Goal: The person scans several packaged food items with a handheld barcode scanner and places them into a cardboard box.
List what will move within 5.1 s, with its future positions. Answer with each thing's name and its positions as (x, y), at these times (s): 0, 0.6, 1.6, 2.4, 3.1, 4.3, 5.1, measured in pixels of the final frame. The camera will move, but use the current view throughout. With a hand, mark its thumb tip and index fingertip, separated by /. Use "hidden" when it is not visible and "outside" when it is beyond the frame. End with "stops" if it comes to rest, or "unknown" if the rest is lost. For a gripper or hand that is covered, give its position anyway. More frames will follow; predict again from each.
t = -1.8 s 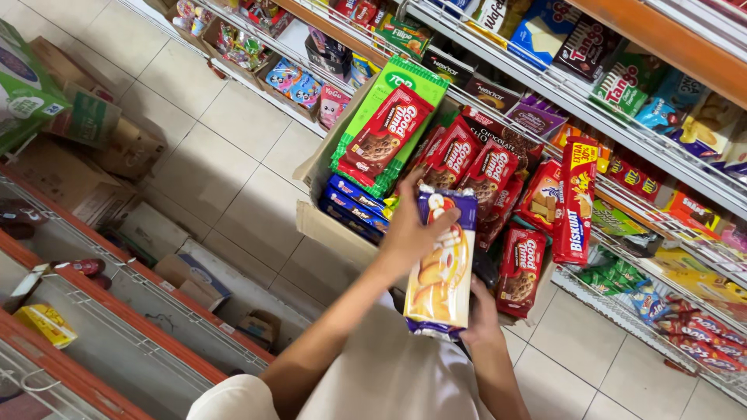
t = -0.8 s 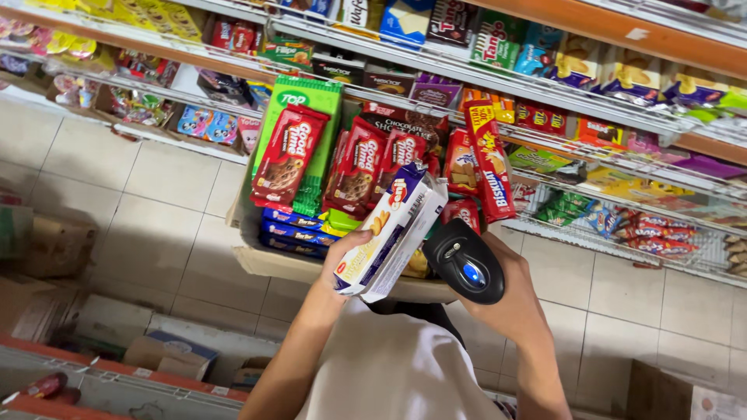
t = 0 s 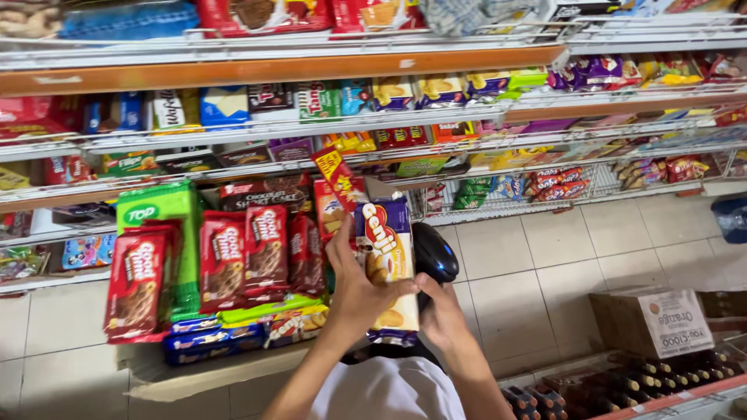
black handheld barcode scanner: (433, 253) (484, 196) (487, 197) (406, 248) (368, 282) (372, 277) (365, 279)
purple and cream Genji biscuit packs: (388, 268) (454, 181) (400, 95) stops
purple and cream Genji biscuit packs: (296, 325) (296, 325) (296, 325) (296, 325) (338, 321) (326, 325) (318, 336)
left hand: (413, 279)/(348, 216) (450, 209)/(421, 185) (432, 107)/(397, 90) (322, 324)/(314, 320) (319, 325)/(298, 322) (312, 318)/(294, 335) (325, 334)/(285, 341)
right hand: (418, 275)/(413, 258) (463, 220)/(461, 194) (477, 209)/(471, 205) (404, 274)/(397, 263) (357, 308)/(359, 296) (362, 299)/(364, 289) (355, 304)/(355, 294)

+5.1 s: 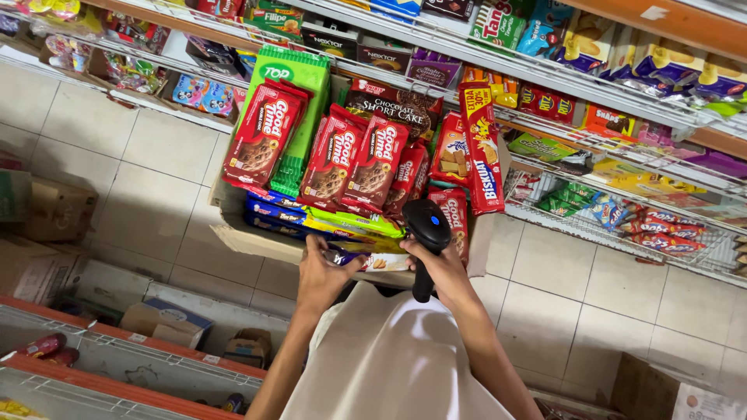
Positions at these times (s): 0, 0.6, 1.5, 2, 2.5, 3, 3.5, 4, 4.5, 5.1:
black handheld barcode scanner: (426, 226) (425, 228) (460, 208) (444, 212) (439, 234) (453, 213) (541, 190) (580, 188) (570, 184) (427, 174)
purple and cream Genji biscuit packs: (371, 261) (360, 256) (402, 213) (374, 195) (372, 189) (423, 180) (524, 133) (573, 40) (603, 9) (603, 9)
stack of red Good Time cookie packs: (264, 134) (264, 134) (264, 134) (264, 134) (264, 134) (264, 134) (264, 134) (264, 134) (264, 134) (289, 98)
left hand: (364, 257)/(326, 245) (331, 247)/(298, 229) (399, 199)/(384, 167) (366, 176)/(396, 181) (359, 173)/(394, 175) (418, 178)/(400, 144) (485, 181)/(470, 145) (539, 55)/(534, 13) (550, 74)/(545, 40) (315, 149)/(279, 87)
right hand: (406, 245)/(409, 236) (408, 246)/(409, 241) (427, 225)/(438, 202) (414, 227)/(422, 215) (436, 251)/(447, 226) (411, 236)/(433, 207) (507, 198)/(519, 183) (549, 193)/(552, 194) (540, 194)/(542, 189) (399, 195)/(406, 179)

